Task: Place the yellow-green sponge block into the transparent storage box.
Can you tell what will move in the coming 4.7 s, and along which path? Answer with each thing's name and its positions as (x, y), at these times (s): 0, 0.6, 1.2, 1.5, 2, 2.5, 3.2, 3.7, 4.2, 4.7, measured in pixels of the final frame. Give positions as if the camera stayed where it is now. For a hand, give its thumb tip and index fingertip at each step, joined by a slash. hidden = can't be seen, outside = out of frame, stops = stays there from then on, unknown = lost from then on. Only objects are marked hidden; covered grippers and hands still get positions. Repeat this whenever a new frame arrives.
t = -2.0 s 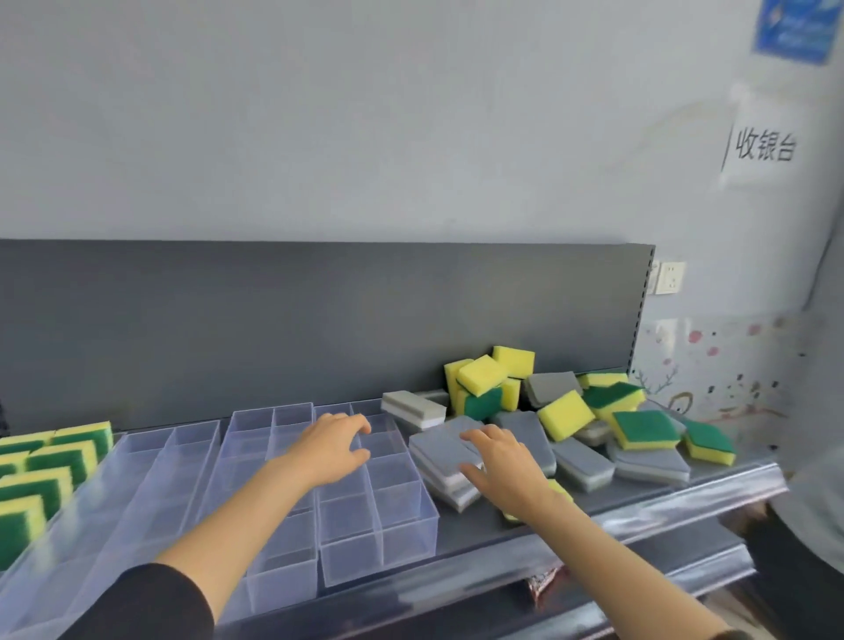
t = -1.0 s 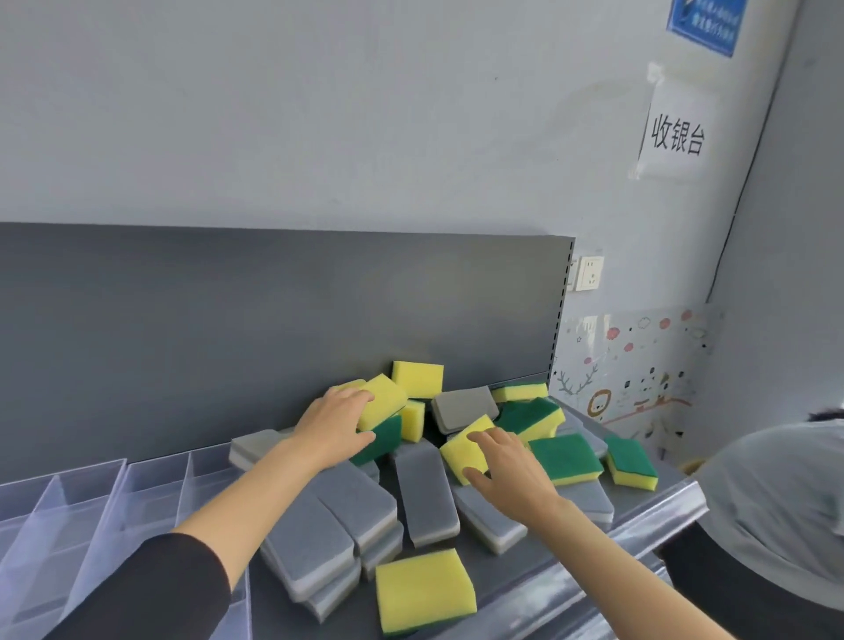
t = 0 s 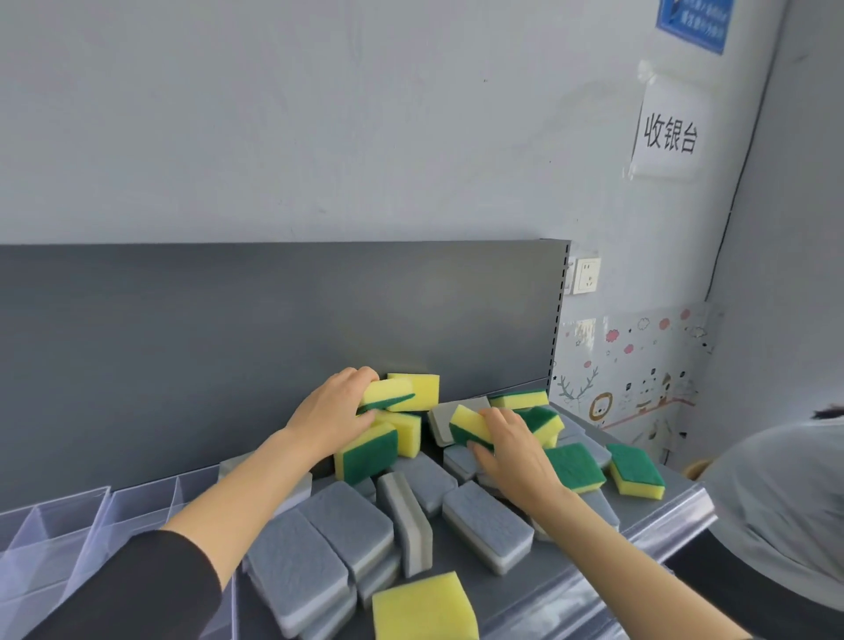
yellow-green sponge: (386, 393) (348, 473) (64, 580) outside hidden hidden hidden hidden hidden hidden
yellow-green sponge: (471, 428) (463, 506) (235, 593) outside outside hidden hidden hidden hidden hidden
left hand: (378, 403)/(378, 381) (333, 482)/(329, 443) (24, 585)/(42, 503) outside unknown
right hand: (470, 433)/(476, 412) (461, 509)/(469, 464) (238, 574)/(254, 498) outside outside unknown

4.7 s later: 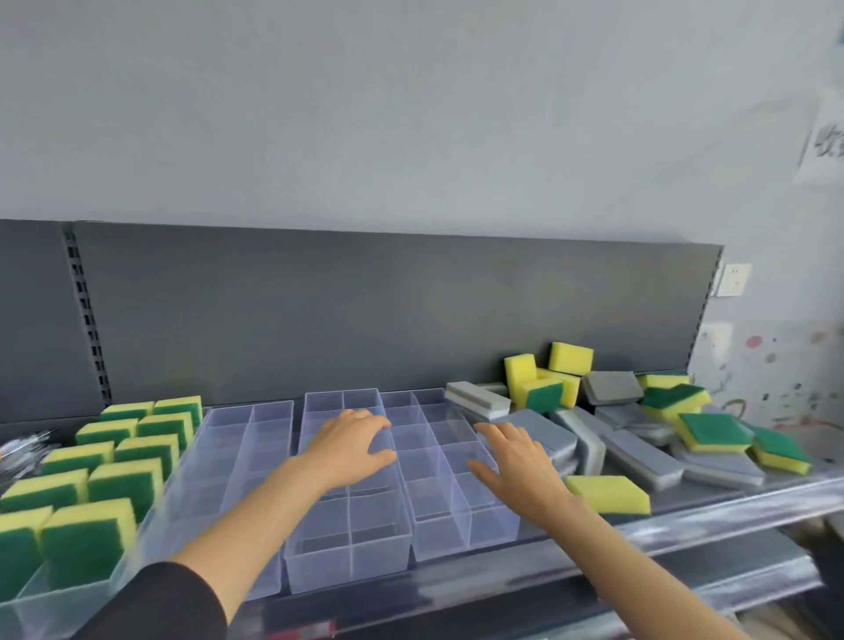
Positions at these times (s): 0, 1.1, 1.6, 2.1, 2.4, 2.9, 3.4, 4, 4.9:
yellow-green sponge: (541, 396) (541, 396) (541, 396) (541, 396) (545, 408) (574, 379) (619, 383) (564, 405) (331, 399)
yellow-green sponge: (713, 431) (713, 431) (710, 436) (701, 432) (703, 427) (693, 411) (713, 426) (642, 430) (414, 399)
left hand: (396, 445)/(392, 416) (603, 405)/(589, 384) (592, 386)/(584, 368) (580, 397)/(574, 375) (565, 401)/(563, 380) (579, 370)/(578, 350) (613, 377)/(610, 359) (569, 396)/(563, 371) (331, 388)/(328, 374)
right hand: (468, 452)/(473, 415) (710, 448)/(713, 420) (717, 420)/(733, 407) (704, 417)/(716, 407) (708, 415)/(721, 399) (707, 399)/(707, 382) (728, 413)/(723, 390) (661, 419)/(651, 389) (428, 389)/(421, 361)

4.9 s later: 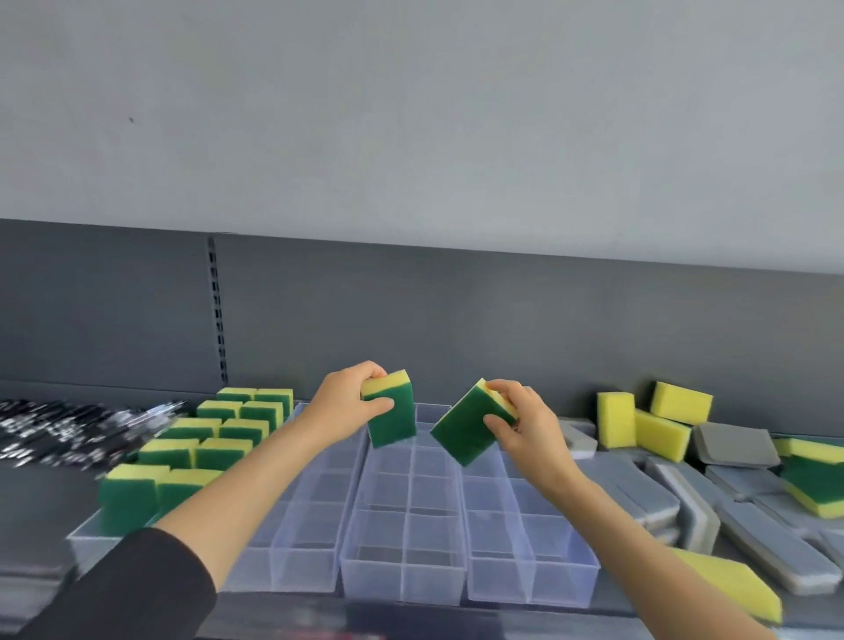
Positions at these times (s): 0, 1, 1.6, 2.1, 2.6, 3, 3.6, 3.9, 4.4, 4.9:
yellow-green sponge: (390, 409) (290, 368) (293, 366) (253, 353) (150, 390) (187, 396) (307, 374) (300, 381) (313, 385) (319, 389)
yellow-green sponge: (472, 422) (341, 380) (344, 380) (317, 371) (228, 413) (270, 418) (350, 385) (347, 390) (351, 401) (356, 403)
left hand: (390, 399)/(389, 384) (299, 362)/(309, 352) (295, 362)/(301, 352) (256, 343)/(269, 333) (156, 371)/(175, 356) (190, 380)/(206, 365) (300, 368)/(309, 358) (298, 369)/(310, 362) (312, 371)/(326, 364) (314, 376)/(326, 373)
right hand: (486, 414)/(483, 383) (355, 371)/(353, 351) (357, 370)/(354, 353) (334, 358)/(327, 339) (247, 380)/(227, 368) (288, 388)/(273, 371) (367, 376)/(358, 361) (364, 379)/(355, 367) (362, 390)/(351, 383) (369, 394)/(359, 385)

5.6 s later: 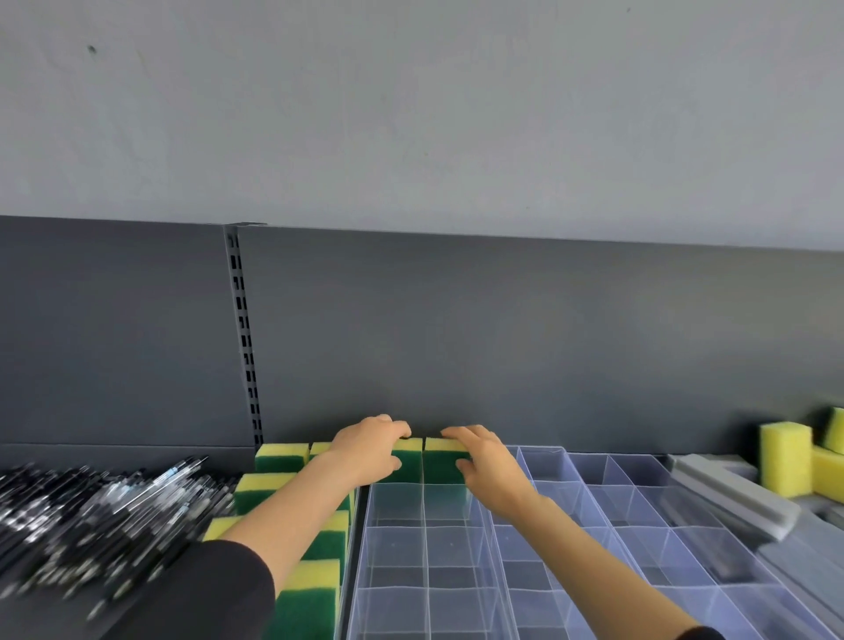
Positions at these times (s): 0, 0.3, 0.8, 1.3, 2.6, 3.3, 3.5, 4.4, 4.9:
left hand: (399, 451)/(411, 423) (444, 441)/(447, 407) (656, 517)/(630, 465) outside outside outside outside outside outside
right hand: (460, 452)/(441, 424) (510, 457)/(507, 417) (776, 556)/(768, 486) outside outside outside outside outside outside

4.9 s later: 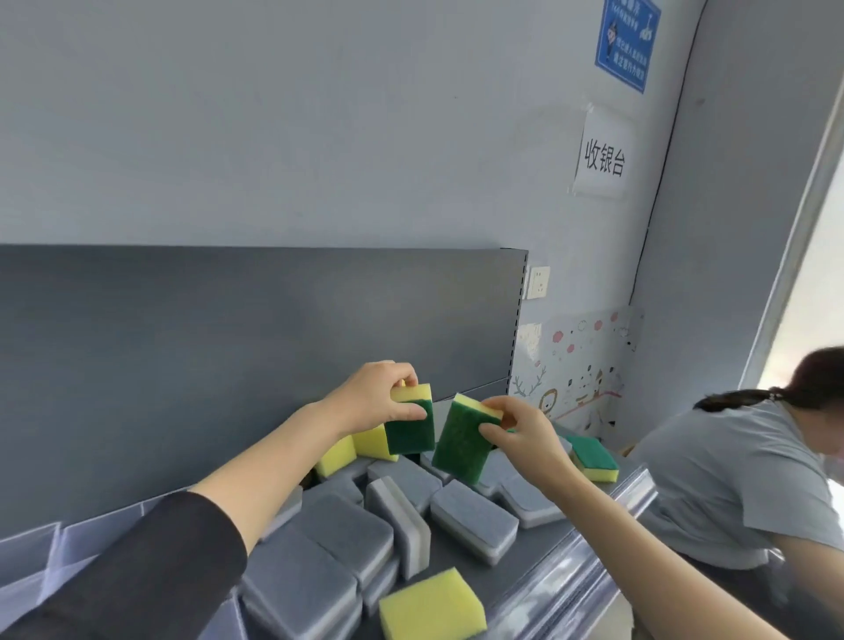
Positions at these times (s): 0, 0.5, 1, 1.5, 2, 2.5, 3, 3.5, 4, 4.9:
yellow-green sponge: (410, 418) (318, 482) outside outside outside outside outside outside stops
yellow-green sponge: (466, 438) (403, 494) (163, 561) outside outside outside outside outside stops
left hand: (428, 409)/(416, 391) (322, 471)/(324, 434) outside outside outside outside outside outside outside/(8, 533) (397, 463)/(389, 430)
right hand: (483, 421)/(477, 404) (422, 473)/(416, 442) (194, 532)/(186, 495) outside outside outside outside outside (161, 559)/(176, 496) (511, 490)/(514, 450)

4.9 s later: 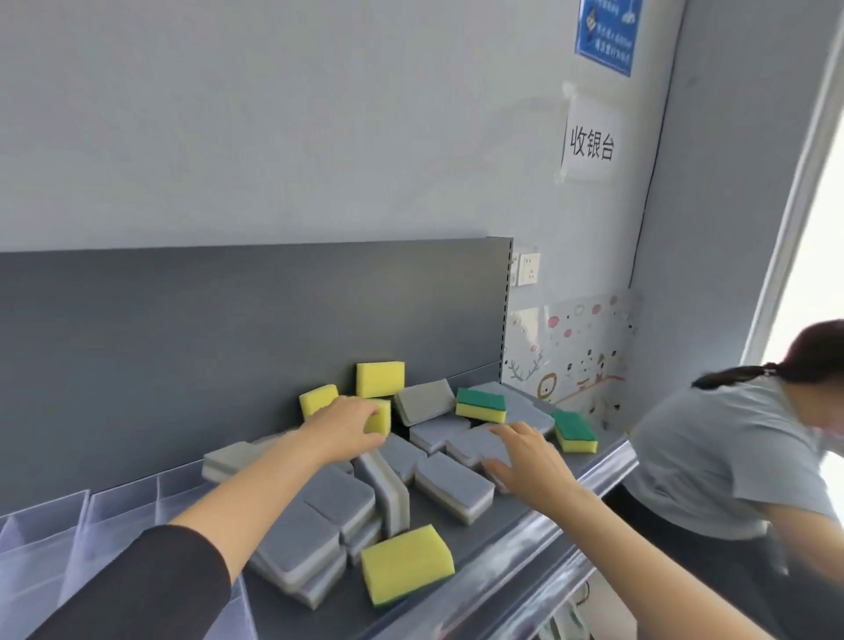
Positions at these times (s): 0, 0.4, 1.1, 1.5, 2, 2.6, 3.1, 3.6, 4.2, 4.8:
yellow-green sponge: (380, 379) (380, 379) (393, 379) (387, 388) (387, 374) (367, 383) (344, 400) (258, 455) outside outside
yellow-green sponge: (480, 405) (480, 405) (482, 406) (476, 408) (469, 390) (439, 401) (429, 414) (370, 464) (128, 523) outside
left hand: (381, 432)/(376, 405) (399, 393)/(396, 374) (397, 374)/(393, 357) (395, 381)/(385, 368) (396, 360)/(392, 337) (374, 373)/(361, 357) (336, 395)/(343, 376) (223, 463)/(270, 436) outside outside
right hand: (483, 453)/(488, 419) (494, 422)/(501, 399) (490, 396)/(498, 385) (478, 400)/(489, 399) (469, 389)/(475, 382) (446, 403)/(445, 387) (433, 422)/(450, 391) (379, 456)/(385, 419) (142, 519)/(153, 472) outside

